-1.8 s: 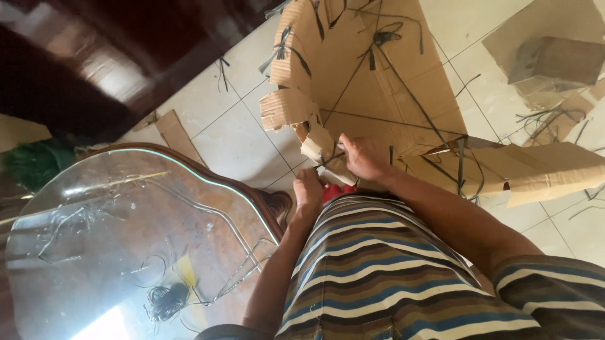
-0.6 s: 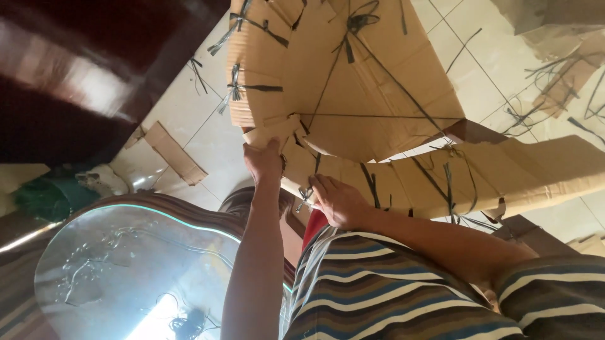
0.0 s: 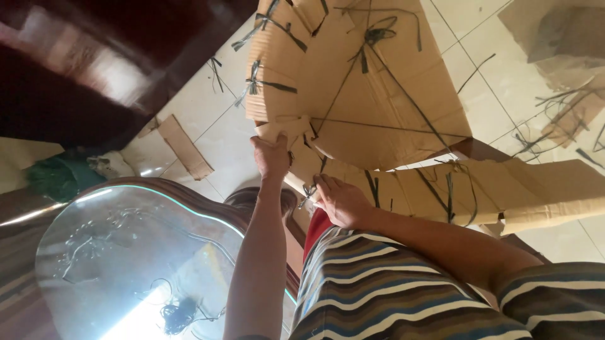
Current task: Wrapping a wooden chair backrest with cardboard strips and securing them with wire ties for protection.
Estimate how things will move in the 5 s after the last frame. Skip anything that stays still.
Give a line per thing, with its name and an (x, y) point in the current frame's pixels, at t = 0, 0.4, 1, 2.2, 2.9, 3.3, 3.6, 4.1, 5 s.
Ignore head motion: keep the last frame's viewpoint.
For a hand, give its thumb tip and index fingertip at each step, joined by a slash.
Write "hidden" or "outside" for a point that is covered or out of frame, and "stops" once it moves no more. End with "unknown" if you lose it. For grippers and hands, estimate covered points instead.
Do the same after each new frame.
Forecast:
short corrugated cardboard strip: (282, 130) (282, 132) (275, 139) (265, 137) stops
long dark plastic tie string: hidden hidden hidden outside outside outside outside outside (273, 315)
left hand: (285, 133)/(266, 138) (284, 134)/(267, 140) (273, 159)/(263, 151) (333, 323)/(332, 308) outside outside outside outside (310, 287)/(314, 286)
right hand: (318, 202)/(315, 181) (320, 202)/(315, 184) (316, 203)/(315, 184) (282, 307)/(267, 311) outside outside outside outside (312, 262)/(316, 264)

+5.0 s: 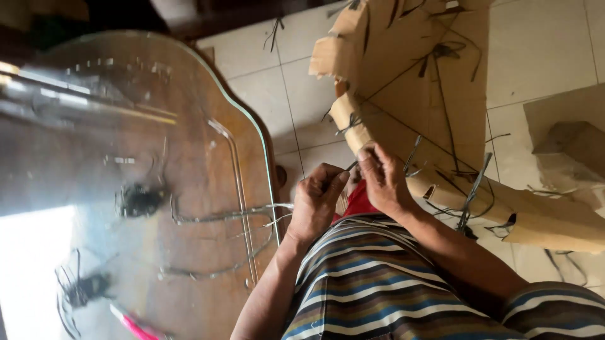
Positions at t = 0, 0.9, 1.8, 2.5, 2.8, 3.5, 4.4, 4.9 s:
short corrugated cardboard strip: (333, 57) (333, 57) (330, 92) (326, 117) (339, 116) (359, 105) (336, 76) (333, 46)
long dark plastic tie string: (279, 206) (395, 92) (341, 101) (328, 131) (340, 130) (359, 121) (334, 95) (320, 94)
left hand: (346, 175)/(346, 180) (364, 93)/(363, 99) (325, 81)/(320, 88) (334, 90)/(329, 98) (330, 97)/(328, 87) (336, 70)/(337, 79) (315, 82)/(321, 85) (314, 89)/(316, 95)
right hand: (356, 156)/(352, 166) (445, 72)/(430, 75) (377, 90)/(369, 89) (356, 80)/(356, 86) (343, 70)/(342, 77) (357, 86)/(356, 90) (358, 67)/(362, 62) (329, 66)/(324, 68)

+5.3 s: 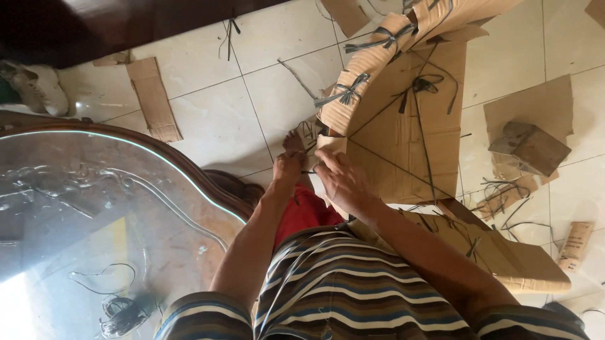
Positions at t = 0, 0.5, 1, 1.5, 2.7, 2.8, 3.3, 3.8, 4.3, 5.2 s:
short corrugated cardboard strip: (330, 149) (325, 154) (324, 152) (326, 154) (337, 151) (340, 149) (337, 154) (336, 147) (341, 155) (344, 153)
long dark plastic tie string: (309, 171) (317, 162) (308, 165) (308, 160) (329, 150) (337, 147) (343, 149) (353, 151) (353, 162) (351, 157)
left hand: (301, 152)/(304, 159) (297, 165)/(299, 159) (281, 162)/(287, 168) (289, 171)/(291, 172) (323, 167)/(328, 172) (345, 165)/(346, 170) (331, 150)/(333, 143) (342, 165)/(342, 161) (341, 158)/(343, 154) (352, 159)/(346, 167)
right hand: (320, 172)/(320, 170) (329, 168)/(331, 169) (324, 165)/(327, 167) (336, 162)/(336, 169) (333, 153)/(333, 156) (337, 155)/(335, 160) (345, 164)/(337, 163) (353, 160)/(344, 165) (365, 177)/(362, 177) (376, 153)/(368, 148)

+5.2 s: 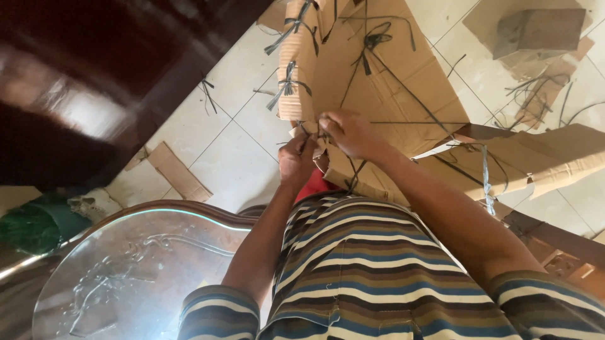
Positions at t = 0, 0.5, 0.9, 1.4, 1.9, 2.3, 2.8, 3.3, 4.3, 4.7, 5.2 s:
left hand: (316, 137)/(317, 146) (313, 134)/(317, 148) (313, 136)/(316, 147) (308, 144)/(306, 145) (302, 137)/(301, 139) (297, 134)/(300, 140) (298, 137)/(301, 146) (295, 134)/(301, 143) (287, 133)/(293, 142) (279, 129)/(290, 138) (295, 133)/(304, 147)
right hand: (323, 121)/(320, 120) (331, 134)/(325, 128) (321, 136)/(317, 120) (327, 152)/(325, 148) (321, 147)/(323, 138) (327, 134)/(331, 128) (325, 107)/(326, 109) (320, 136)/(326, 144) (319, 137)/(327, 142) (319, 137)/(324, 138) (314, 146)/(317, 139)

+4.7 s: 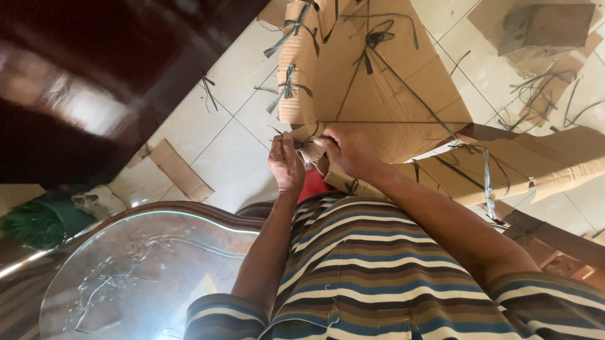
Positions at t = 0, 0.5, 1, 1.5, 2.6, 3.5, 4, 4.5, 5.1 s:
left hand: (279, 133)/(291, 141) (296, 137)/(304, 151) (286, 134)/(299, 145) (282, 131)/(293, 141) (285, 137)/(295, 145) (289, 132)/(298, 144) (291, 133)/(298, 145) (287, 132)/(297, 142) (283, 137)/(298, 137)
right hand: (320, 141)/(324, 143) (315, 150)/(318, 143) (318, 143)/(330, 150) (321, 145)/(325, 142) (316, 139)/(317, 135) (319, 137)/(322, 141) (313, 131)/(308, 122) (315, 135)/(319, 136) (315, 135)/(318, 136)

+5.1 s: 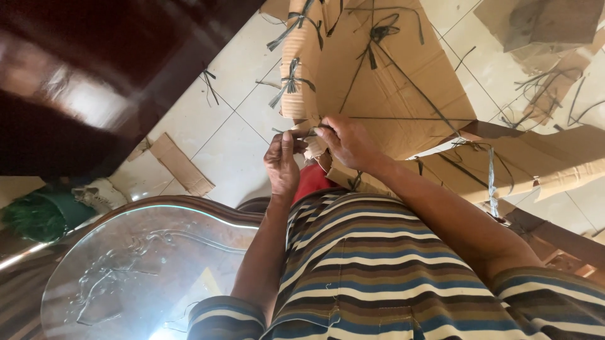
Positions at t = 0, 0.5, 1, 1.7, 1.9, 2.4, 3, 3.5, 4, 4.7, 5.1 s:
long dark plastic tie string: (304, 135) (306, 133) (306, 133) (306, 133) (307, 132) (301, 131) (301, 131) (301, 132) (294, 134) stops
left hand: (287, 132)/(302, 133) (289, 134)/(305, 132) (285, 132)/(298, 135) (283, 134)/(299, 136) (283, 135)/(299, 137) (271, 130)/(289, 133) (274, 132)/(292, 136) (270, 130)/(288, 135) (284, 135)/(294, 144) (280, 128)/(293, 132) (296, 139)/(298, 134)
right hand: (319, 130)/(322, 131) (319, 132)/(322, 130) (318, 133)/(319, 131) (318, 132)/(319, 130) (316, 131)/(317, 130) (316, 128)/(320, 130) (314, 123)/(320, 132) (315, 125)/(320, 129) (287, 125)/(295, 126) (286, 119)/(294, 124) (283, 124)/(291, 126)

